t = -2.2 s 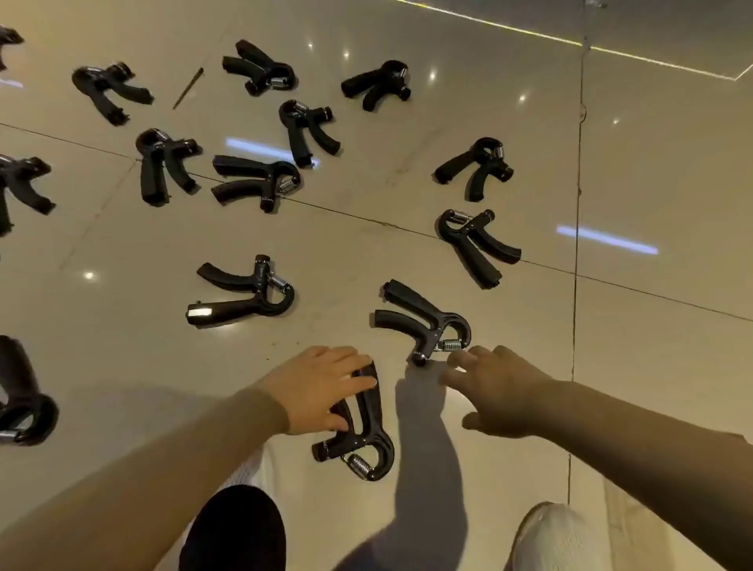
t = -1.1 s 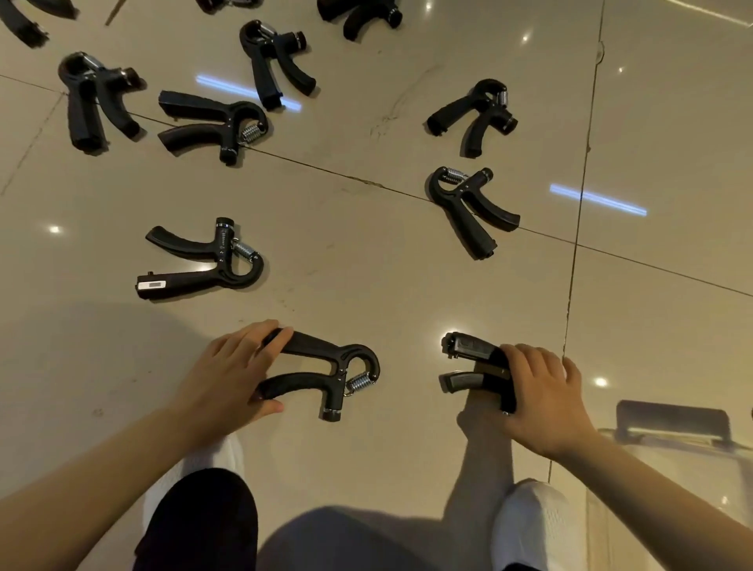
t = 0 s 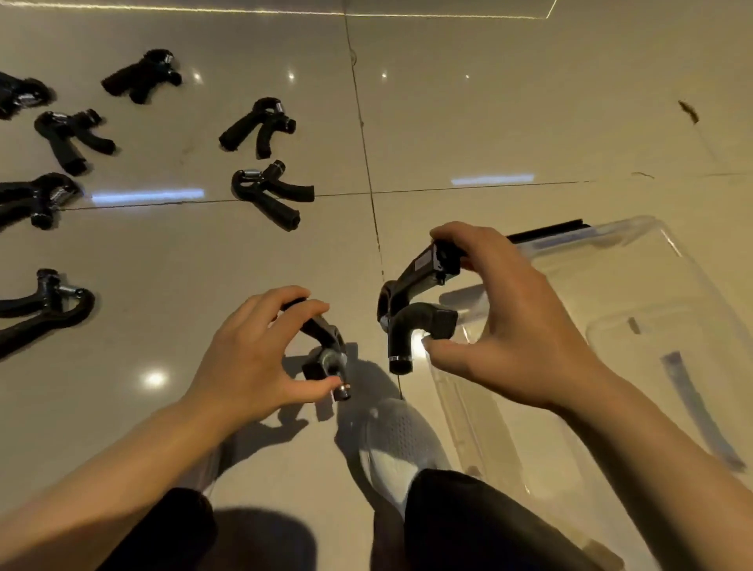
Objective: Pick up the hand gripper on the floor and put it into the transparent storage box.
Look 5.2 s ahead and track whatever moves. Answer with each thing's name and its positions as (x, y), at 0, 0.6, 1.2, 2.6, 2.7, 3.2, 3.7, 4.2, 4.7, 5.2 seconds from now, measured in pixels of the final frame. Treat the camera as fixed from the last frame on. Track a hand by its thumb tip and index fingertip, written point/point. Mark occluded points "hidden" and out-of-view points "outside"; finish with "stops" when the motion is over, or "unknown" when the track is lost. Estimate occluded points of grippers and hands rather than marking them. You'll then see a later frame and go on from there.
black hand gripper: (413, 300) (684, 235) (693, 412) (536, 323) stops
black hand gripper: (324, 347) (483, 310) (477, 384) (440, 294) (451, 279) (528, 209) (656, 323) (561, 395) (559, 385) (547, 379)
left hand: (338, 378)/(323, 310) (480, 358)/(503, 266) (489, 424)/(483, 339) (447, 334)/(433, 254) (456, 326)/(438, 242) (529, 277)/(478, 178) (561, 368)/(537, 289) (554, 369)/(537, 289) stops
right hand: (419, 340)/(422, 228) (666, 288)/outside (677, 445)/(726, 346) (578, 287)/(583, 260) (546, 281)/(546, 251) (562, 268)/(561, 239) (677, 302)/(671, 288) (574, 353)/(577, 350) (560, 340)/(560, 330) (529, 408)/(574, 366)

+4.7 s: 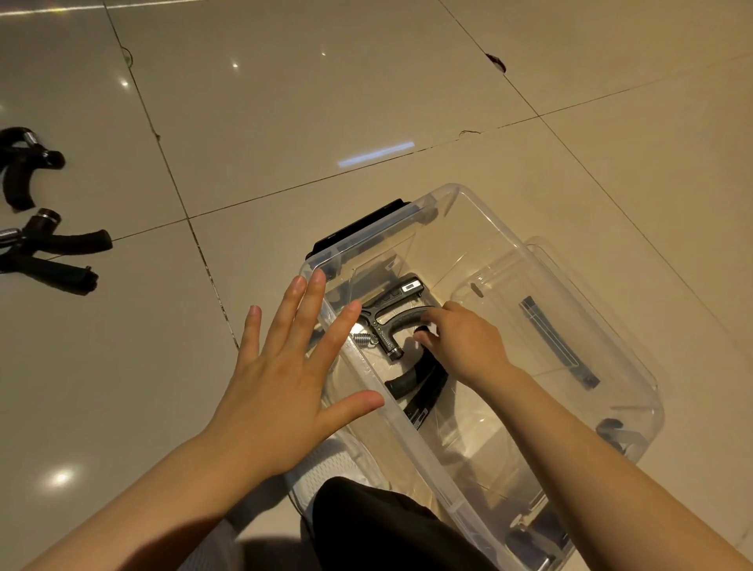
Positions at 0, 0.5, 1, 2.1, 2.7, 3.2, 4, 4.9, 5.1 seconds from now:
black hand gripper: (44, 252) (44, 252) (44, 252) (44, 252) (44, 252) (44, 252) (44, 252) (117, 339) (108, 335)
left hand: (378, 387)/(352, 297) (377, 387)/(354, 296) (378, 388)/(355, 298) (377, 392)/(353, 302) (378, 394)/(354, 302) (243, 489)/(253, 395) outside (12, 526)/outside (15, 526)/outside
right hand: (415, 326)/(416, 314) (408, 402)/(442, 341) (407, 398)/(446, 338) (427, 377)/(442, 349) (434, 371)/(438, 346) (374, 298)/(369, 283) (112, 406)/(76, 371) (203, 394)/(161, 378) (174, 386)/(132, 377)

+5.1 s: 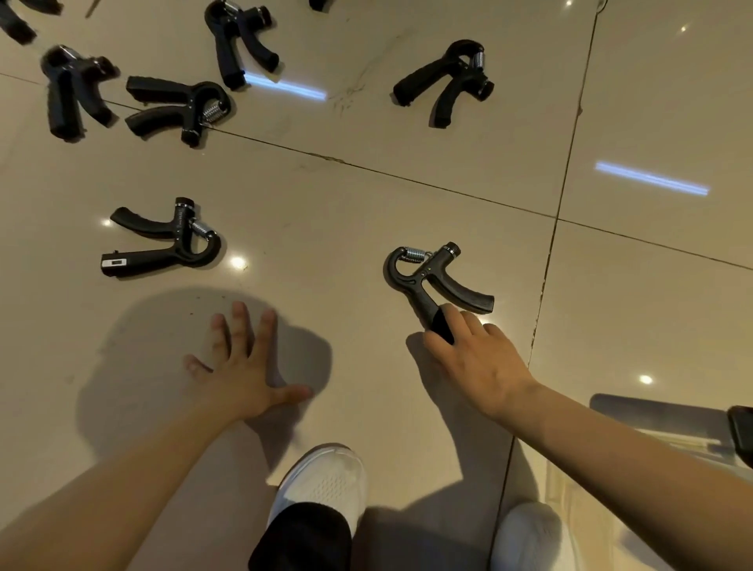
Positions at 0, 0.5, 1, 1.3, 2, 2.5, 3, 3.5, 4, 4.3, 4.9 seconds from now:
black hand gripper: (434, 286) (465, 335) (645, 553) outside outside outside outside outside outside outside outside
left hand: (314, 387)/(261, 305) (412, 359)/(392, 286) (541, 534)/(543, 474) outside outside outside outside outside outside outside outside
right hand: (460, 374)/(437, 340) (492, 352)/(485, 342) outside outside outside outside outside outside outside outside outside

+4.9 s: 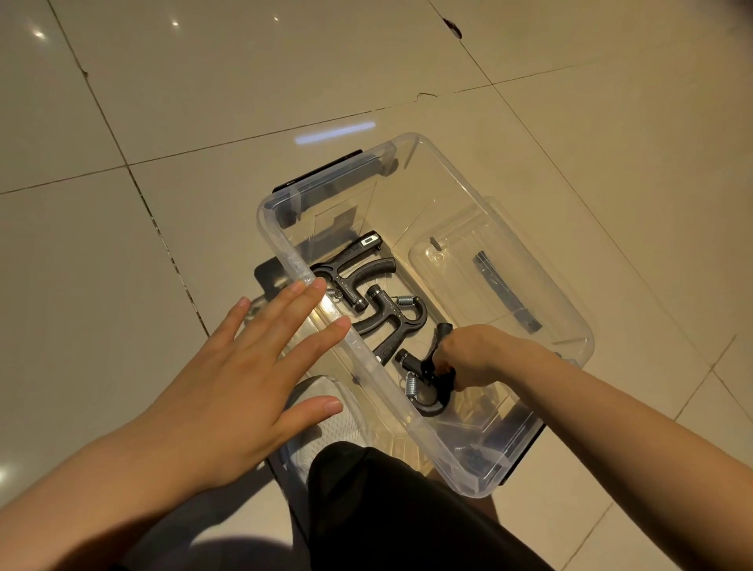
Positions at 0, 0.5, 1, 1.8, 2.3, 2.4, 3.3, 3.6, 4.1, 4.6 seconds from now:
black hand gripper: (431, 373) (440, 355) (456, 375) (446, 351) (425, 372) (425, 372) (421, 378) (421, 378) (422, 368) (420, 364)
right hand: (452, 378)/(443, 371) (442, 351)/(436, 337) (463, 347)/(456, 318) (445, 332)/(447, 303) (418, 346)/(403, 345) (420, 343)/(410, 338) (361, 372)/(386, 292) (356, 358)/(382, 290) (397, 399)/(419, 321) (428, 383)/(409, 346)

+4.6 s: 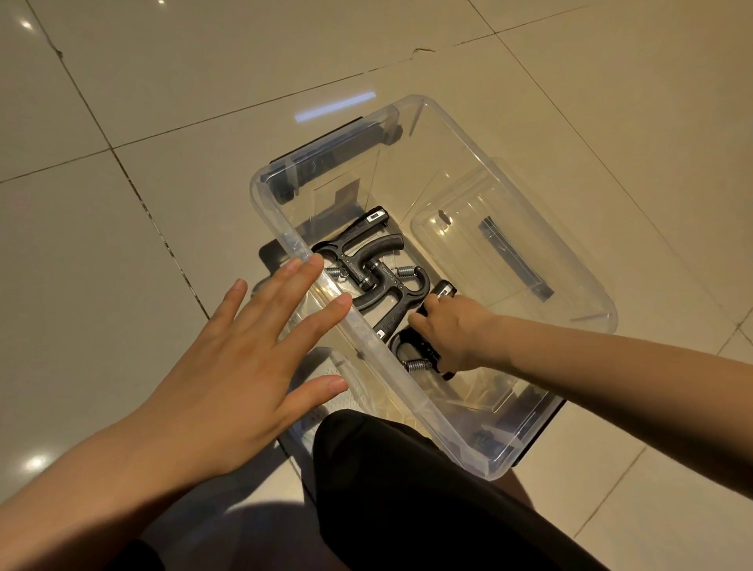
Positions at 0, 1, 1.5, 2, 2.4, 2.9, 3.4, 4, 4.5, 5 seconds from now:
black hand gripper: (425, 336) (436, 324) stops
black hand gripper: hidden outside outside outside outside outside outside outside outside (171, 147)
left hand: (341, 371)/(342, 300) (283, 346)/(287, 271) (33, 390)/(51, 378) outside outside outside outside outside (6, 339)/outside (228, 288)/(151, 124)
right hand: (434, 355)/(414, 319) (437, 284)/(416, 271) (123, 356)/(95, 321) outside outside outside (2, 225)/(19, 230) outside outside (183, 29)/outside

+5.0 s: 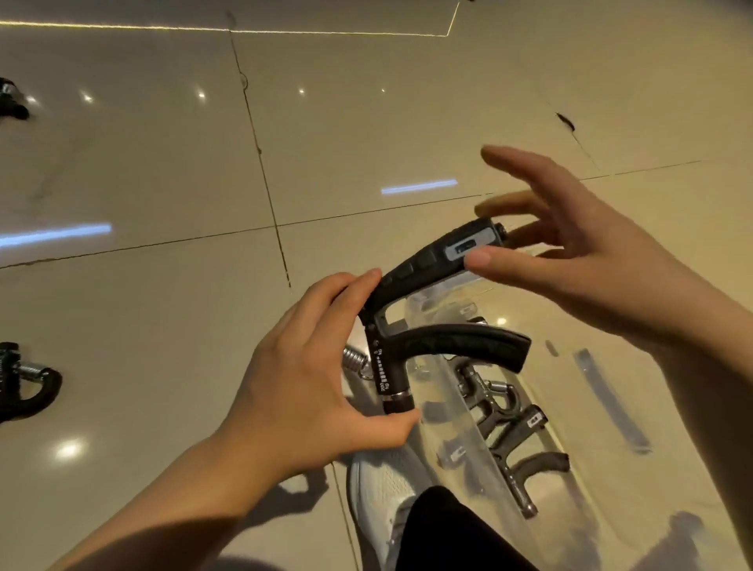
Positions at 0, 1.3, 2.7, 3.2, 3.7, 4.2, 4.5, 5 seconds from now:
black hand gripper: (426, 316) (553, 409) (530, 476) (579, 497) hidden hidden hidden hidden
black hand gripper: (21, 383) (21, 383) (21, 383) (21, 383) (21, 383) (21, 383) (16, 388) (24, 401)
left hand: (418, 418)/(384, 272) (553, 476)/(511, 351) (555, 487)/(522, 374) (436, 424)/(431, 380) (91, 437)/(94, 429) outside outside outside
right hand: (480, 262)/(465, 160) (564, 375)/(551, 356) (538, 445)/(513, 430) (547, 353)/(540, 332) (158, 414)/(147, 401) outside outside outside

